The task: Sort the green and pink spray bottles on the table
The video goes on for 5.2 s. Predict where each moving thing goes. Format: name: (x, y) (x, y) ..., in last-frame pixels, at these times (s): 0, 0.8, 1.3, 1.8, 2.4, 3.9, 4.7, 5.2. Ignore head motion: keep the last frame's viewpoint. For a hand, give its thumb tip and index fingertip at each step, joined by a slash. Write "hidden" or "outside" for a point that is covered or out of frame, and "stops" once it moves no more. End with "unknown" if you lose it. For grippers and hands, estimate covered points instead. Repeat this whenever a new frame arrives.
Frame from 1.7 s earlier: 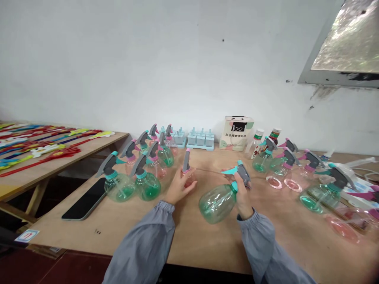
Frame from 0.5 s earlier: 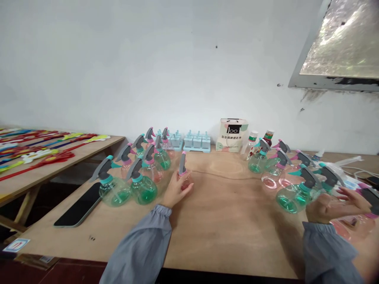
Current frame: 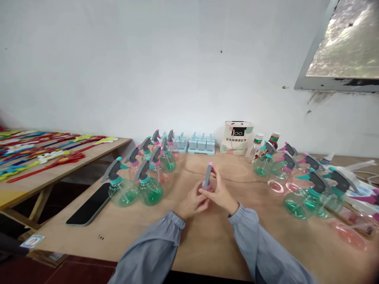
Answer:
pink spray bottle: (207, 189) (227, 198) (227, 205) (223, 206) (221, 204) (345, 243) (343, 233) (343, 233)
green spray bottle: (149, 188) (149, 187) (184, 179) (185, 179) (184, 180) (184, 179) (187, 180) (206, 192)
left hand: (206, 198)/(213, 186) (151, 180)/(139, 178) (186, 175)/(184, 172) (190, 179)/(183, 171) (190, 179)/(183, 171) (190, 179)/(182, 170) (192, 181)/(186, 172) (207, 197)/(201, 176)
right hand: (202, 187)/(210, 167) (237, 172)/(230, 170) (233, 175)/(227, 173) (231, 177)/(229, 176) (230, 175)/(227, 175) (361, 223)/(370, 226) unknown

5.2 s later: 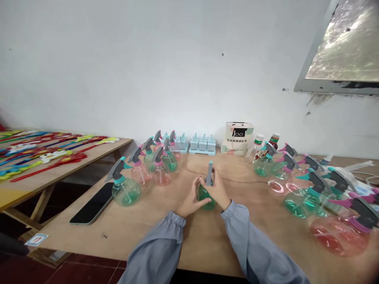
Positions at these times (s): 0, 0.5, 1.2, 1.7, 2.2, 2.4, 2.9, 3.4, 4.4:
green spray bottle: (207, 192) (217, 197) (221, 204) (219, 202) (222, 197) (234, 185) (241, 181) (248, 160) (248, 161)
pink spray bottle: (161, 171) (171, 173) (184, 175) (184, 175) (185, 175) (186, 175) (186, 175) (186, 174) (215, 189)
right hand: (199, 179)/(208, 166) (225, 174)/(220, 167) (226, 174)/(223, 173) (226, 174)/(226, 173) (229, 170)/(227, 169) (234, 169)/(235, 170) (233, 181)/(248, 171) (240, 160)/(255, 163) (219, 171)/(222, 163)

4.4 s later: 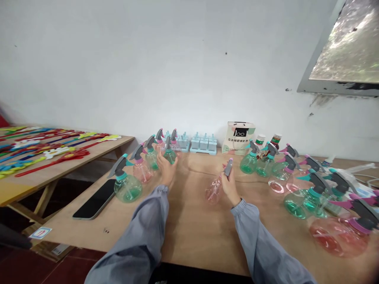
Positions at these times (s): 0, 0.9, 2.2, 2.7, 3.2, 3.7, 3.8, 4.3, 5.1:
pink spray bottle: (216, 188) (220, 201) (228, 201) (260, 186) (262, 182) stops
green spray bottle: (169, 155) (189, 178) (189, 179) (189, 179) (189, 179) (209, 195) (213, 198) (217, 196) (218, 203)
pink spray bottle: (175, 144) (175, 144) (175, 144) (175, 144) (175, 144) (175, 144) (175, 144) (175, 144) (186, 174)
left hand: (178, 158)/(163, 151) (194, 184)/(184, 175) (194, 184)/(183, 174) (194, 184)/(184, 174) (195, 184)/(184, 174) (208, 201)/(207, 187) (206, 197)/(207, 183) (181, 144)/(181, 144) (190, 184)/(191, 176)
right hand: (220, 170)/(223, 162) (226, 172)/(223, 174) (234, 170)/(232, 173) (264, 167)/(267, 169) (267, 165)/(286, 162) (202, 186)/(212, 167) (205, 180)/(210, 167) (213, 179)/(215, 170) (226, 170)/(222, 171)

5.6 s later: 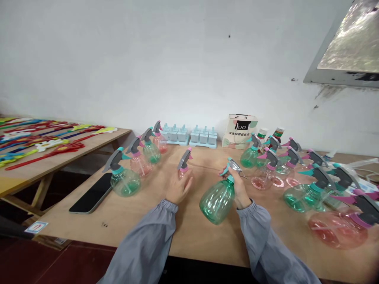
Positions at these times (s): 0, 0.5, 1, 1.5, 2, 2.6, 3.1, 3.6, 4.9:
green spray bottle: (219, 199) (217, 197) (220, 194) (286, 204) (287, 200) stops
pink spray bottle: (184, 171) (184, 171) (184, 171) (184, 171) (184, 171) (201, 178) (210, 189) (217, 190) (217, 196)
green spray bottle: (124, 179) (124, 179) (124, 179) (124, 179) (124, 179) (124, 179) (124, 179) (154, 185) (184, 174)
left hand: (190, 178)/(191, 169) (190, 178)/(191, 169) (190, 178)/(191, 169) (190, 178)/(191, 169) (190, 178)/(191, 169) (206, 189)/(210, 178) (152, 190)/(151, 184) (169, 187)/(156, 175) (192, 178)/(181, 166)
right hand: (227, 165)/(224, 169) (227, 167)/(224, 168) (236, 166)/(229, 168) (292, 184)/(293, 185) (291, 180)/(312, 178) (211, 181)/(219, 165) (206, 173)/(211, 159) (219, 169)/(218, 160) (228, 172)/(224, 166)

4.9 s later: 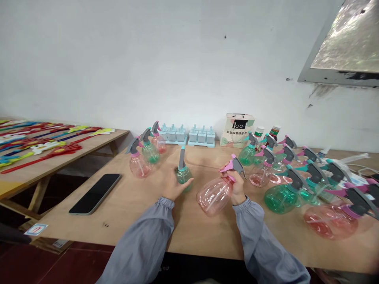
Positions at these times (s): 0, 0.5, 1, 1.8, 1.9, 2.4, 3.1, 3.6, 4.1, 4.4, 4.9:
pink spray bottle: (216, 193) (214, 192) (223, 179) (230, 152) stops
green spray bottle: (184, 174) (184, 174) (184, 174) (184, 174) (183, 173) (189, 179) (204, 186) (214, 195) (214, 196) (215, 199) (213, 194)
pink spray bottle: (140, 163) (140, 163) (140, 163) (140, 163) (140, 163) (140, 163) (140, 163) (148, 166) (179, 175) stops
left hand: (191, 177)/(181, 165) (191, 177)/(181, 165) (191, 177)/(181, 165) (191, 178)/(180, 167) (190, 178)/(180, 166) (190, 179)/(186, 170) (172, 172)/(162, 162) (159, 168)/(144, 165) (187, 183)/(175, 172) stops
right hand: (226, 169)/(222, 164) (221, 170)/(221, 165) (225, 161)/(227, 163) (226, 143)/(232, 141) (226, 143)/(234, 140) (205, 165)/(213, 151) (200, 172)/(200, 161) (215, 171)/(211, 163) (216, 170)/(212, 163) (214, 172)/(212, 170) (219, 169)/(217, 168)

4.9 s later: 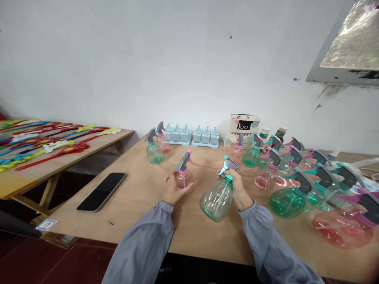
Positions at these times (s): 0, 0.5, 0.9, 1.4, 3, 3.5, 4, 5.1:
green spray bottle: (217, 196) (217, 196) (222, 188) (242, 170) (247, 167) stops
pink spray bottle: (184, 175) (184, 176) (184, 176) (183, 175) (216, 190) (223, 197) (221, 197) (217, 198)
green spray bottle: (155, 151) (155, 151) (155, 151) (155, 151) (158, 151) (191, 174) stops
left hand: (191, 183)/(179, 172) (190, 184)/(179, 171) (190, 184)/(179, 171) (190, 183)/(179, 170) (167, 153)/(155, 148) (198, 180)/(186, 173) stops
right hand: (223, 171)/(221, 169) (220, 170)/(219, 168) (227, 162)/(225, 162) (243, 153)/(245, 154) (221, 166)/(217, 164) (228, 166)/(222, 166) (231, 163)/(226, 170) (225, 166)/(223, 174)

